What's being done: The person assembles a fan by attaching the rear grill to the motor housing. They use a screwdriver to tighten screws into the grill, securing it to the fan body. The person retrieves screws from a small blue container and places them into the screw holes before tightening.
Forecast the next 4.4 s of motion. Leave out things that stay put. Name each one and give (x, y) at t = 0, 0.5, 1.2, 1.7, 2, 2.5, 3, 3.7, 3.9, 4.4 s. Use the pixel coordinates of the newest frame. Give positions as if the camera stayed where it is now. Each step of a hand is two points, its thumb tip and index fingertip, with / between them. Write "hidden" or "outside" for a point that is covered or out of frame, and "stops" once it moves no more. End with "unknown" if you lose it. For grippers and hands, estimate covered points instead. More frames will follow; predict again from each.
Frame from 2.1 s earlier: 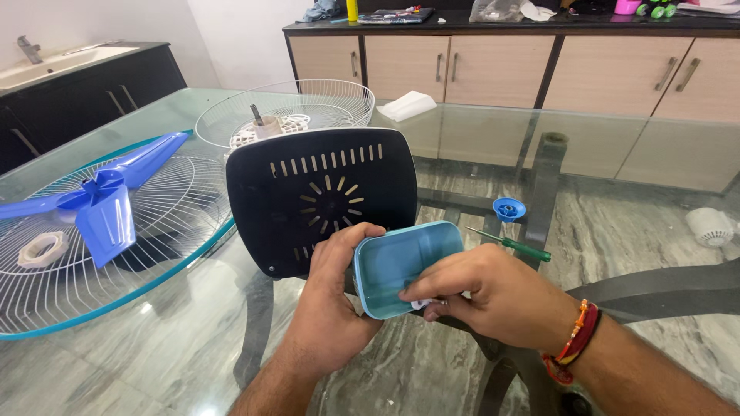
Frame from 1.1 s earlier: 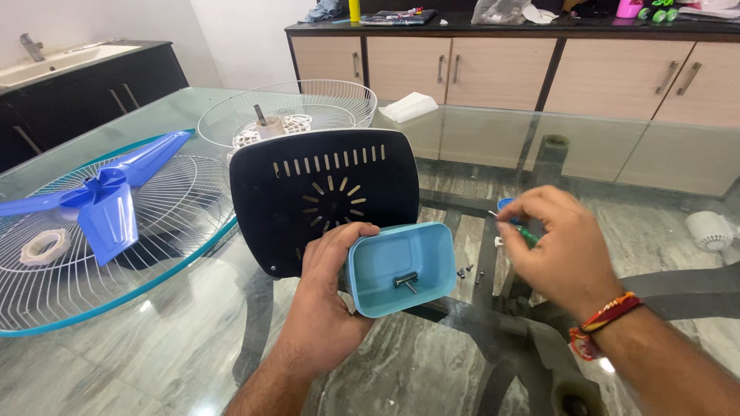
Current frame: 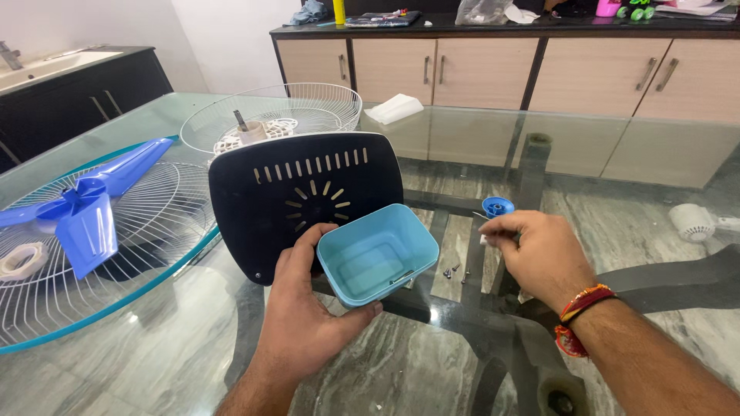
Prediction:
small blue plastic container: (378, 255) (398, 271) (372, 272) (373, 272) (370, 272) (372, 270) (373, 272) (375, 273) (371, 271) (376, 277)
small white plastic clip: (486, 239) (391, 295) (358, 306) stops
left hand: (376, 310)/(331, 222) (391, 326)/(355, 235) (362, 328)/(337, 234) (363, 328)/(338, 237) (363, 329)/(337, 233) (360, 327)/(336, 237) (364, 328)/(337, 236) (367, 321)/(340, 227) (361, 320)/(335, 226) (363, 324)/(343, 230)
right hand: (484, 234)/(484, 227) (435, 250)/(422, 240) (467, 283)/(436, 264) (463, 269)/(440, 248) (468, 246)/(455, 223) (477, 251)/(477, 256) (465, 272)/(470, 273) (454, 276)/(462, 275) (456, 317)/(468, 289) (435, 302)/(432, 270)

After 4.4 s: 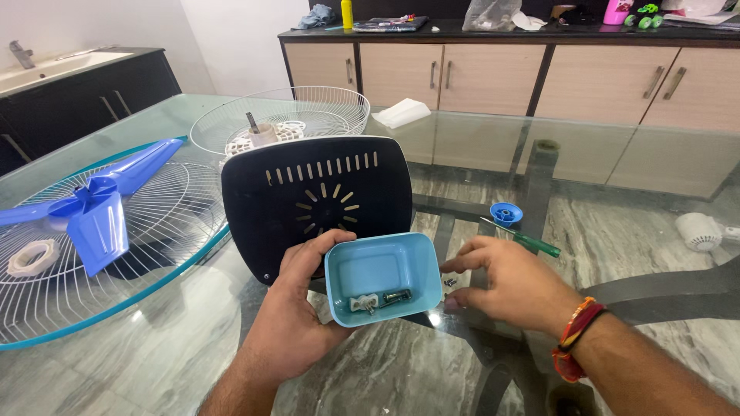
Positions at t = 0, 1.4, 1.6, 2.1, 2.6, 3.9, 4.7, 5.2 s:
right hand: (442, 306)/(439, 274) (459, 269)/(449, 263) (457, 288)/(445, 274) (463, 285)/(447, 283) (470, 277)/(444, 270) (470, 244)/(458, 243) (438, 255)/(432, 256) (456, 285)/(459, 280)

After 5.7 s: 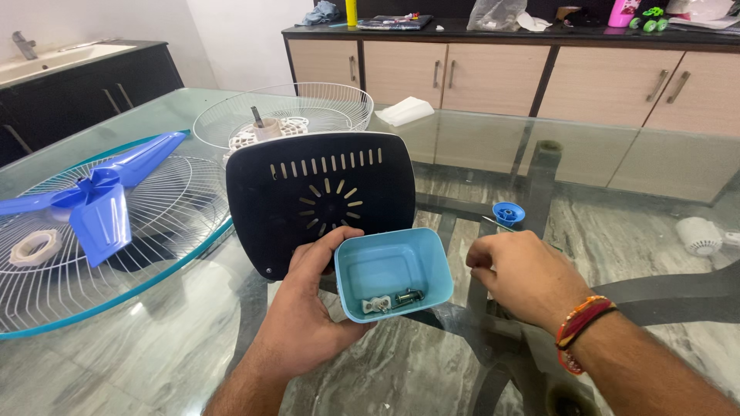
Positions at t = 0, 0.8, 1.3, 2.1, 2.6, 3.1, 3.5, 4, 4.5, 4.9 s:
small blue plastic container: (393, 274) (434, 273) (474, 256) (522, 244) stops
fan body with black vented base plate: (321, 203) (321, 203) (321, 203) (321, 203) (321, 203) (321, 203) (309, 213) (327, 185) (315, 179) (313, 175)
small white plastic clip: (376, 304) (421, 306) hidden hidden hidden hidden hidden hidden hidden hidden
left hand: (381, 326)/(359, 228) (420, 326)/(385, 233) (495, 300)/(432, 223) (378, 297)/(364, 269) (378, 291)/(363, 269) (298, 248)/(271, 242) (311, 265)/(236, 234) (305, 239)/(281, 225) (354, 247)/(341, 235) (352, 243)/(342, 233)
right hand: (479, 271)/(474, 269) (475, 213)/(468, 213) (489, 249)/(471, 238) (425, 280)/(401, 243) (431, 290)/(393, 245) (428, 276)/(416, 250) (415, 270)/(403, 260) (417, 279)/(401, 231) (420, 270)/(404, 263) (417, 276)/(406, 262)

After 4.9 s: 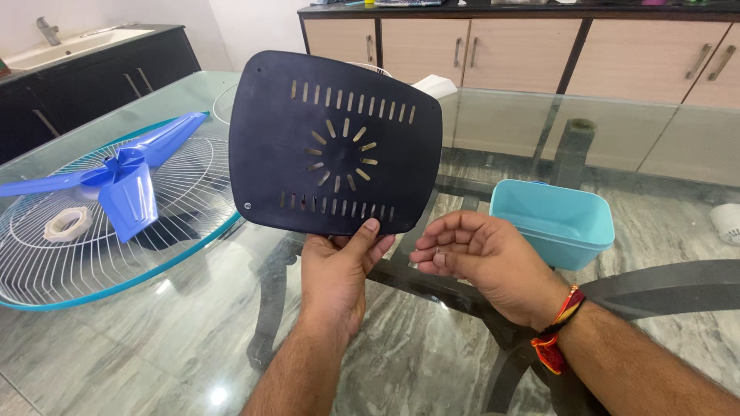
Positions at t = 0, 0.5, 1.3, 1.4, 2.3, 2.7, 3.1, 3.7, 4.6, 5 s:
fan body with black vented base plate: (335, 147) (345, 148) (353, 145) (360, 144) (357, 145) (353, 144) (352, 143) (356, 142) (348, 143) (355, 142)
small silver screw: (414, 265) (421, 265) (428, 233) (429, 234) (425, 236) (431, 231) (426, 232) (430, 231) (424, 232) (424, 233)
left hand: (372, 220)/(361, 210) (381, 226)/(368, 211) (391, 226)/(376, 218) (393, 228)/(380, 219) (391, 225)/(378, 218) (389, 225)/(375, 217) stops
right hand: (438, 255)/(427, 241) (429, 255)/(428, 252) (438, 229)/(428, 226) (438, 230)/(430, 226) (429, 241)/(429, 233) (430, 239)/(430, 222) (430, 243)/(426, 232) (429, 239)/(430, 228) (431, 243)/(429, 229) (428, 241)/(428, 233)

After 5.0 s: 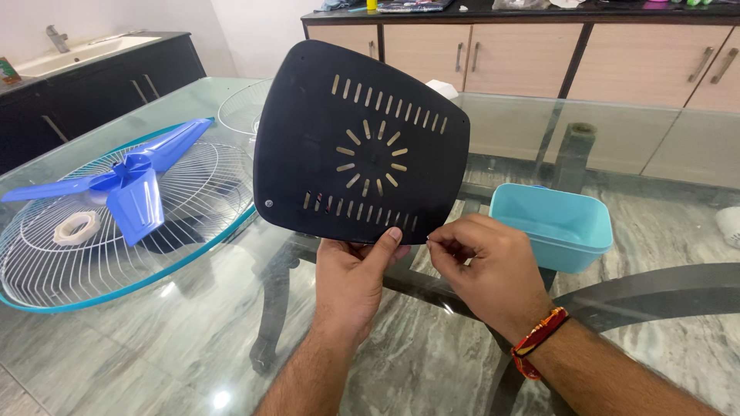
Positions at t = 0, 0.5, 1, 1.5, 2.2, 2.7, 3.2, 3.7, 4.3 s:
small blue plastic container: (552, 225) (522, 222) (516, 222) (509, 217) stops
fan body with black vented base plate: (361, 148) (344, 149) (341, 149) (338, 149) (339, 148) (321, 150) (331, 145) (330, 145) (343, 144)
green-handled screwdriver: hidden hidden hidden (579, 218) (585, 181) (458, 266) stops
small silver screw: (428, 238) (418, 236) (417, 233) (418, 234) (416, 232) (398, 232) (406, 232) (406, 232) (409, 237)
left hand: (394, 231)/(376, 220) (381, 229)/(362, 215) (380, 226)/(362, 212) (379, 226)/(369, 215) (376, 224)/(364, 214) (383, 232)/(343, 203) (388, 230)/(337, 206) (387, 230)/(338, 205) (391, 235)/(344, 208)
right hand: (431, 246)/(431, 238) (491, 222)/(504, 207) (518, 196)/(533, 179) (567, 219)/(574, 218) (566, 180)/(574, 175) (445, 269)/(456, 271) (446, 270)/(452, 262) (448, 269)/(451, 262) (438, 264)/(454, 267)

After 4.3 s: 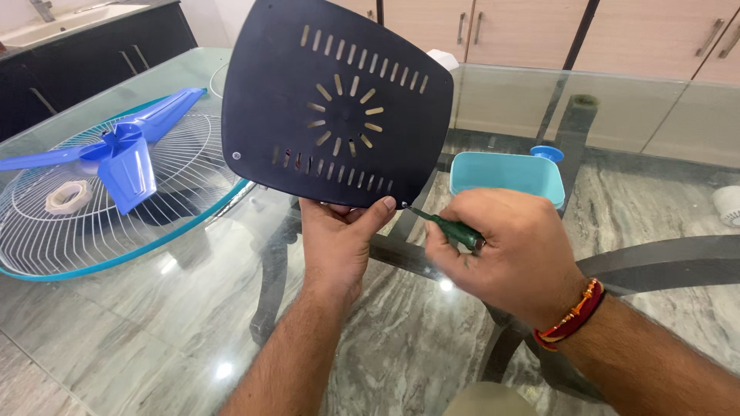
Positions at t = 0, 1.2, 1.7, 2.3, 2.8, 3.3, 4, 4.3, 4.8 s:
left hand: (386, 202)/(338, 174) (387, 201)/(351, 177) (386, 201)/(347, 177) (387, 200)/(351, 177) (386, 201)/(349, 177) (388, 202)/(349, 177) (390, 200)/(355, 179) stops
right hand: (432, 228)/(449, 231) (427, 218)/(438, 216) (433, 231)/(430, 219) (430, 232)/(434, 222) (433, 231)/(436, 222) (433, 228)/(437, 215) (434, 218)/(450, 225) (435, 215)/(445, 210) (429, 237)/(445, 233)

